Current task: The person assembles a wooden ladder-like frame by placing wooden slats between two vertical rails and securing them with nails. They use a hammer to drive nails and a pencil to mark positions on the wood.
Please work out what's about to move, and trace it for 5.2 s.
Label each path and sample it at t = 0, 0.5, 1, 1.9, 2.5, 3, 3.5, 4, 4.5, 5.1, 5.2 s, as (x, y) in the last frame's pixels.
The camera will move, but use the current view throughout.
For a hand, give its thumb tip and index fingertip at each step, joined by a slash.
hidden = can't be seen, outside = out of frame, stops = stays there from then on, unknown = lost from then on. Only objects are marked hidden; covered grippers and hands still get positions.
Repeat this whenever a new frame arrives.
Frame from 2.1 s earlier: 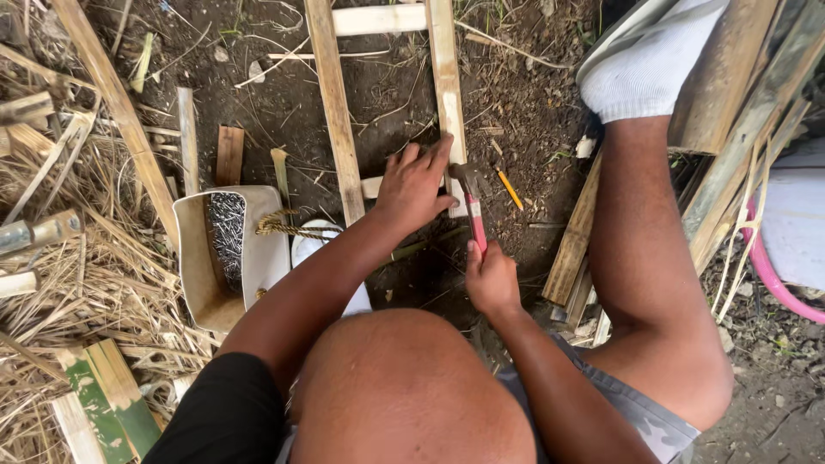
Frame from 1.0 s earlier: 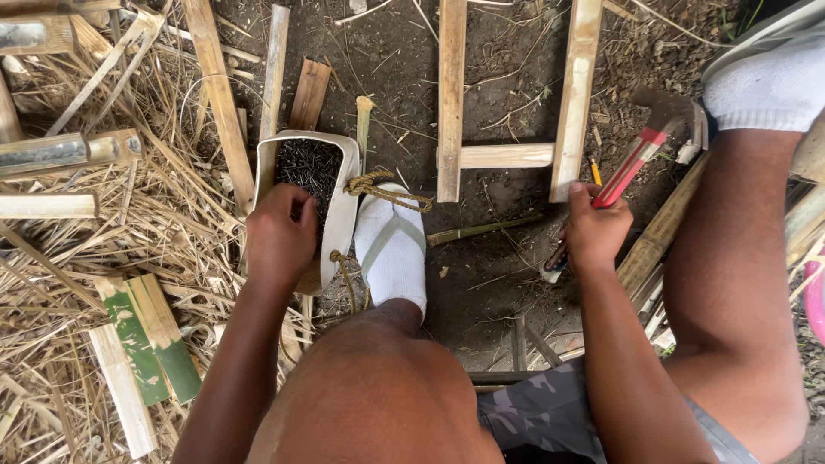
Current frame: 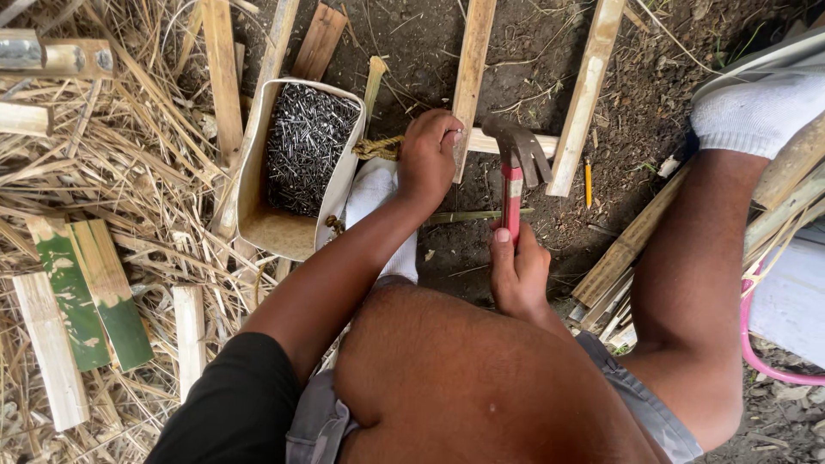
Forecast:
claw hammer with red handle: (513, 196) (504, 200) (538, 211) (488, 189) (587, 149) (565, 231) (556, 157) (509, 139) (510, 133) (512, 139) (506, 128)
bamboo ladder frame: (531, 58) (527, 62) (529, 49) outside outside (516, 69) (531, 72) stops
left hand: (452, 134)/(454, 126) (448, 135)/(452, 130) (450, 97)/(450, 94) (452, 90)/(447, 89) (458, 97)/(453, 91) (440, 192)/(431, 194) (278, 177)/(285, 158) (282, 167)/(280, 156) (469, 77)/(469, 65) (465, 67)/(465, 57) (464, 66)/(466, 56)
right hand: (502, 232)/(498, 233) (485, 224)/(487, 232) (513, 245)/(502, 251) (487, 221)/(497, 230) (541, 176)/(564, 182) (527, 258)/(550, 269) (533, 201)/(545, 192) (510, 184)/(512, 183) (507, 184)/(506, 183) (507, 199)/(507, 210) (506, 193)/(506, 207)

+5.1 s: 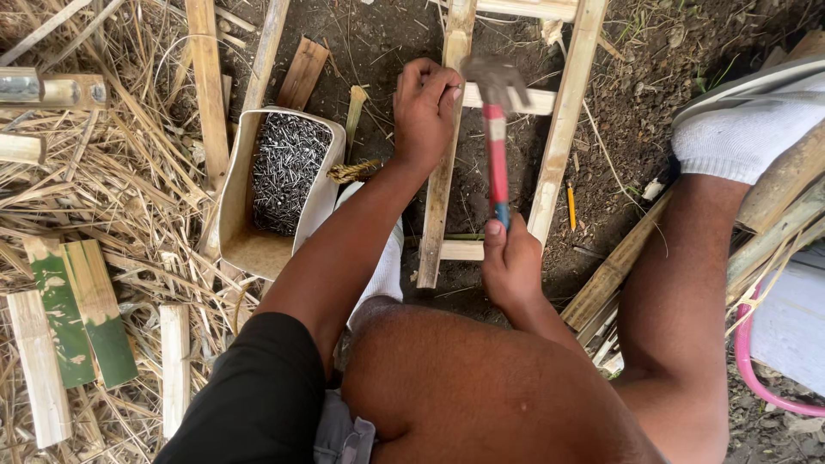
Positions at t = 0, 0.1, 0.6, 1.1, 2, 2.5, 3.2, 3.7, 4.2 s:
claw hammer with red handle: (498, 161) (492, 150) (515, 160) (490, 143) (581, 183) (586, 200) (565, 234) (555, 215) (559, 211)
bamboo ladder frame: (511, 101) (512, 99) (500, 97) (508, 96) (480, 154) (480, 154) (474, 151) (464, 147) (466, 147)
left hand: (454, 91)/(453, 82) (453, 91)/(454, 81) (455, 117)/(436, 130) (458, 112)/(439, 127) (271, 197)/(271, 195) (261, 198)/(254, 195) (535, 143)/(537, 142) (525, 139)/(523, 144) (533, 174)/(548, 88)
right hand: (492, 219)/(494, 229) (492, 213)/(494, 227) (497, 215)/(494, 224) (488, 201)/(494, 216) (552, 231)/(548, 247) (557, 255)/(534, 273) (544, 277)/(528, 298) (538, 260)/(533, 279) (541, 256)/(534, 282)

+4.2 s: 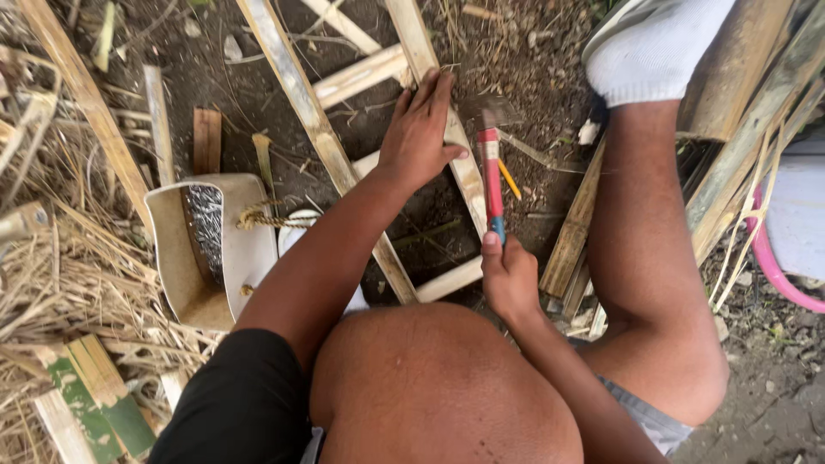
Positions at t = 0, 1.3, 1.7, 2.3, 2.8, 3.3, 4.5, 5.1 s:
claw hammer with red handle: (492, 187) (486, 185) (494, 177) (499, 176) (454, 164) (403, 156) (385, 121) (381, 109)
bamboo ladder frame: (393, 152) (399, 149) (399, 149) (399, 149) (399, 149) (402, 147) (423, 141) (423, 137)
left hand: (465, 157)/(444, 72) (323, 183)/(313, 170) (253, 280)/(240, 237) (207, 240)/(202, 222) (306, 95)/(298, 78) (328, 93)/(321, 89) (357, 101)/(369, 106) (354, 93)/(368, 103)
right hand: (486, 237)/(493, 262) (488, 233)/(488, 257) (495, 229)/(495, 250) (505, 217)/(500, 237) (457, 225)/(459, 245) (403, 211)/(421, 215) (401, 191)/(423, 199) (409, 162)/(436, 172)

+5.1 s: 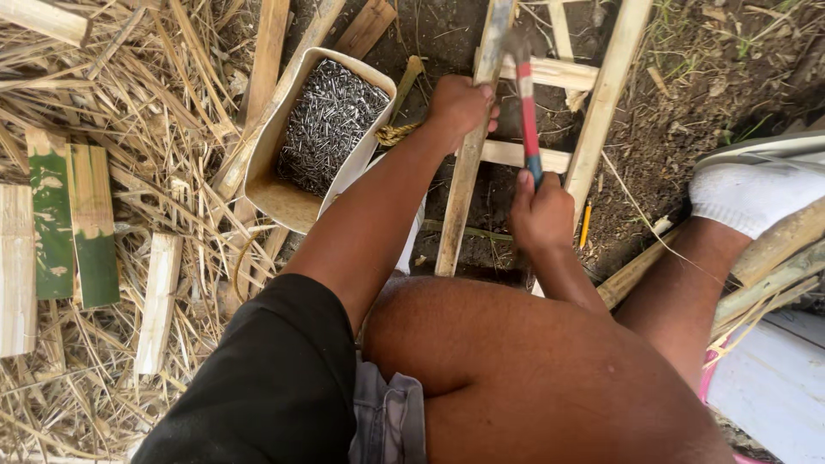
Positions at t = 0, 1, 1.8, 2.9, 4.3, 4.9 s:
claw hammer with red handle: (527, 113) (570, 198) (546, 171) (567, 192) (596, 155) (652, 164)
bamboo ladder frame: (522, 156) (494, 167) (484, 177) stops
left hand: (492, 82)/(495, 97) (455, 112)/(456, 116) (276, 158)/(287, 140) (550, 80)/(548, 85) (550, 117)/(570, 37) (533, 42)/outside
right hand: (523, 174)/(534, 195) (546, 250)/(535, 268) (526, 222)/(530, 237) (543, 239)/(520, 251) (561, 206)/(549, 215) (612, 228)/(640, 223)

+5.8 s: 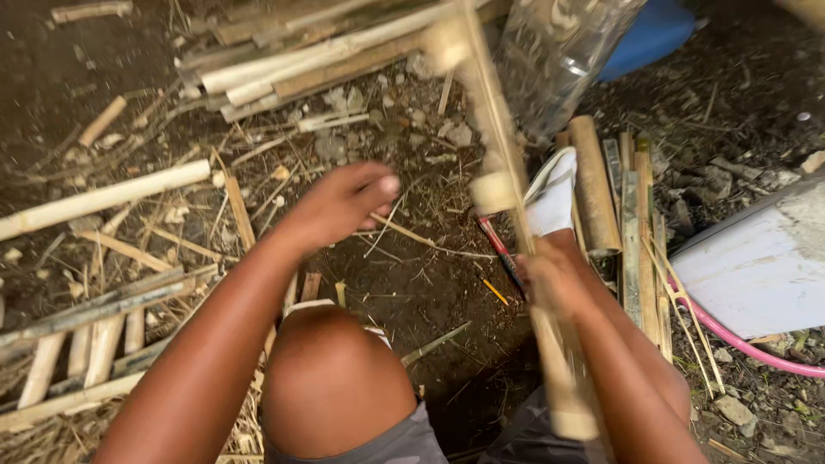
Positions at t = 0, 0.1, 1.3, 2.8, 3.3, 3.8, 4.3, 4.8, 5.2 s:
bamboo ladder frame: (505, 191) (548, 150) (437, 121) (375, 221) stops
gray-streaked bamboo slat: (620, 217) (620, 217) (620, 217) (620, 217) (651, 255) (728, 280) (660, 275) stops
tan bamboo slat: hidden hidden hidden hidden hidden hidden (639, 253) (641, 261) (628, 271)
left hand: (391, 184)/(394, 190) (436, 140)/(445, 146) (345, 97)/(364, 95) (353, 272)/(346, 275) (281, 244)/(275, 247) unknown
right hand: (524, 264)/(524, 251) (494, 270)/(482, 275) (522, 260)/(490, 274) (678, 377)/(683, 375) (605, 332)/(649, 330) (662, 336)/(654, 326) (625, 328)/(646, 323) (647, 339)/(621, 336) (636, 345)/(600, 338)

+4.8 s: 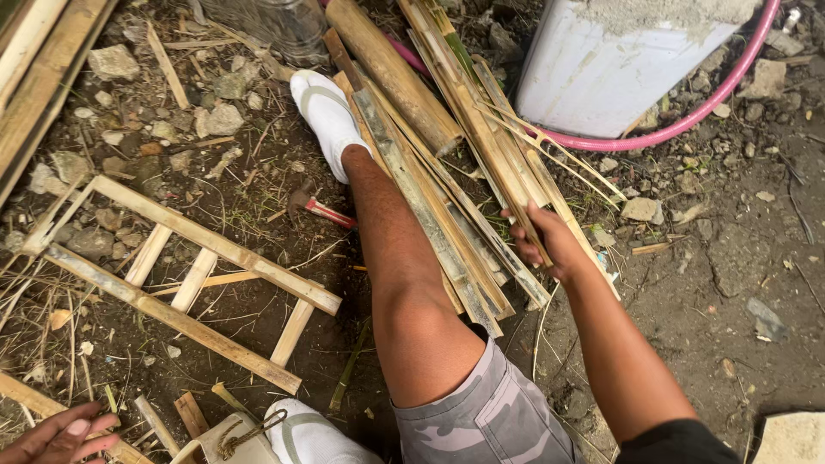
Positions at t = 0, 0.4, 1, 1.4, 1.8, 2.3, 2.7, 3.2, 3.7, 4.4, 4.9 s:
tan bamboo slat: (477, 129) (469, 152) (484, 130) hidden hidden hidden hidden hidden hidden hidden hidden
narrow pale bamboo slat: hidden hidden hidden (485, 131) (460, 144) (423, 180) (423, 180) (423, 180) (423, 180) hidden hidden
long brown bamboo slat: hidden hidden hidden hidden hidden (487, 147) (493, 143) (438, 133) (166, 193) (190, 280) (211, 285)
long tan bamboo slat: hidden hidden hidden hidden hidden hidden hidden hidden hidden (371, 82) (313, 187)
left hand: (89, 407)/(114, 391) (82, 420)/(87, 405) (91, 405)/(110, 388) (92, 406)/(100, 395) (87, 412)/(91, 405) (93, 410)/(108, 398) (96, 402)/(102, 394) (85, 383)/(61, 363) (30, 336)/(29, 342) (249, 317)/(247, 311) (245, 334)/(240, 336)
right hand: (528, 206)/(507, 215) (519, 222)/(487, 237) (519, 210)/(536, 206) (535, 220)/(531, 209) (503, 247)/(501, 234) (516, 245)/(525, 231) (538, 230)/(538, 227) (510, 229)/(518, 206) (503, 174)/(513, 147) (277, 155)/(261, 118) (363, 265)/(358, 239)

